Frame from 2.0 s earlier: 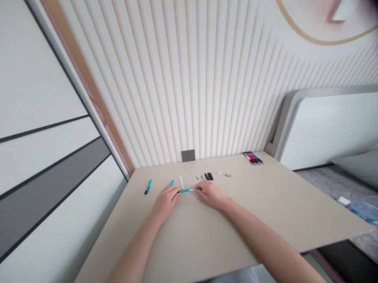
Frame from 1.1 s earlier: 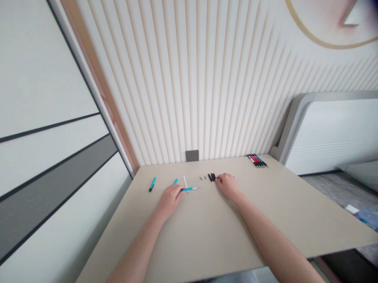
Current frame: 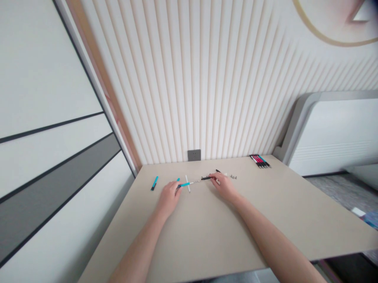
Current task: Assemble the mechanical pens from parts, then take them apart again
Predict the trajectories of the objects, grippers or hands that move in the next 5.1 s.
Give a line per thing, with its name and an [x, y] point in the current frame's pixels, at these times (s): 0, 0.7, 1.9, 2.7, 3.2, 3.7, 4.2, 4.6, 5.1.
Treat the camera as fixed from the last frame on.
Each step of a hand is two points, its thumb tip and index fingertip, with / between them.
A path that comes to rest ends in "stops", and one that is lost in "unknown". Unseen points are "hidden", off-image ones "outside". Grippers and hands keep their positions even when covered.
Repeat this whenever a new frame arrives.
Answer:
teal mechanical pen: [184, 185] [186, 187] [191, 189] stops
black pen grip: [206, 178] [204, 180] [199, 187] stops
black pen grip: [218, 171] [218, 171] [231, 158] [218, 176] stops
left hand: [181, 188]/[183, 186] [184, 189]/[186, 188] [186, 192]/[189, 191] stops
right hand: [212, 179]/[208, 178] [210, 181]/[206, 179] [232, 161]/[234, 157] [219, 178]/[218, 178] [253, 205]/[249, 202] [281, 241]/[273, 232] [263, 227]/[259, 228] [202, 187]/[200, 185] [201, 188]/[198, 191]

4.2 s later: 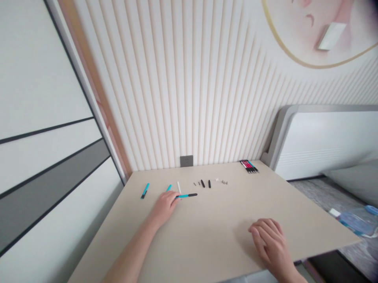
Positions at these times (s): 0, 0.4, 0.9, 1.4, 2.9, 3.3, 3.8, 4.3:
right hand: [252, 232]/[248, 233] [194, 193]/[192, 192] [193, 195]/[190, 198] [197, 194]/[194, 190] [196, 196]/[197, 202] [197, 194]/[194, 194] [197, 195]/[198, 202] [198, 196]/[194, 192]

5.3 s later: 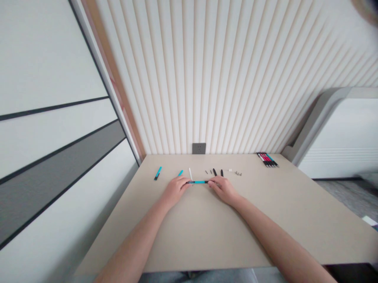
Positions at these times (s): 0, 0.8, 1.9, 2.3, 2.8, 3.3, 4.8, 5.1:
silver pen tip: hidden hidden [235, 171] [213, 177] [212, 181] stops
right hand: [209, 183]/[208, 186] [237, 172]/[235, 169] [233, 169]/[232, 170] [215, 178]/[214, 178] [213, 182]/[211, 182] [213, 180]/[215, 189] [215, 179]/[216, 187] [213, 181]/[211, 181]

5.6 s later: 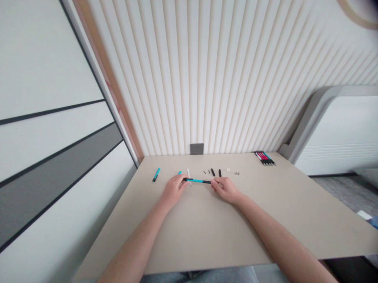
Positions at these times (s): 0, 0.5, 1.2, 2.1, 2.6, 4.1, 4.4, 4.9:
teal mechanical pen: [198, 181] [192, 179] [201, 192] [203, 187] [203, 188] [192, 177] [191, 177] [229, 153]
black pen grip: [207, 182] [197, 189] [201, 202] [203, 199] [204, 201] [199, 185] [198, 185] [234, 160]
silver pen tip: [212, 183] [208, 193] [201, 210] [203, 206] [203, 207] hidden hidden hidden
left hand: [188, 182]/[189, 180] [192, 178]/[185, 166] [204, 189]/[199, 173] [206, 194]/[200, 174] [207, 195]/[198, 173] [196, 181]/[194, 176] [196, 181]/[193, 177] [196, 186]/[199, 181]
right hand: [211, 182]/[214, 191] [198, 195]/[203, 202] [203, 185]/[201, 172] [207, 182]/[205, 169] [204, 187]/[203, 173] [203, 189]/[199, 179] [203, 190]/[198, 181] [235, 163]/[234, 162]

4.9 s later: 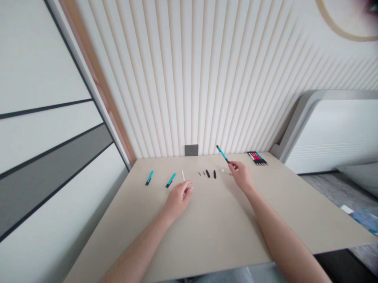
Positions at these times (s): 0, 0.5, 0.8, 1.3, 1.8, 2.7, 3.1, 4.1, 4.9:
teal mechanical pen: [223, 155] [251, 160] stops
black pen grip: [228, 161] [255, 164] [255, 164] [254, 163] hidden hidden hidden hidden hidden
teal pen barrel with clip: [171, 180] [171, 180] [171, 180] [171, 180] [171, 180] [172, 181] [187, 186] [192, 188] [190, 188]
left hand: [191, 189]/[194, 184] [192, 190]/[195, 194] [192, 190]/[195, 194] [192, 191]/[194, 195] [192, 191]/[194, 195] [170, 184]/[171, 183] [183, 188]/[187, 186] [186, 190]/[188, 190] [185, 190]/[187, 190]
right hand: [230, 164]/[228, 163] [254, 166]/[255, 166] [254, 166]/[256, 165] [258, 167]/[258, 169] [257, 166]/[258, 167] [208, 177]/[207, 178] [208, 182]/[205, 179] [202, 187]/[200, 186] [223, 172]/[221, 170]

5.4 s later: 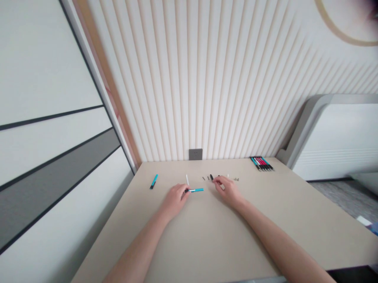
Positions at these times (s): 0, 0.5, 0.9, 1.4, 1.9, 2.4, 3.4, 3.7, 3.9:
teal pen barrel with clip: [195, 190] [196, 189] [196, 190] [196, 190] [181, 176] [183, 178] [187, 185] stops
small white plastic pen part: [213, 182] [205, 187] hidden hidden hidden hidden hidden hidden hidden
thin white pen refill: hidden hidden hidden hidden [188, 182] [190, 183] [201, 184] stops
left hand: [189, 192]/[191, 192] [190, 191]/[191, 192] [190, 193]/[192, 192] [192, 194]/[195, 193] [179, 182]/[180, 181] [180, 184]/[182, 183] [182, 189]/[185, 188] stops
right hand: [216, 183]/[212, 183] [207, 189]/[202, 186] [205, 190]/[202, 189] [201, 191]/[199, 185] [192, 196]/[188, 190] [192, 197]/[189, 194] [212, 186]/[206, 186] stops

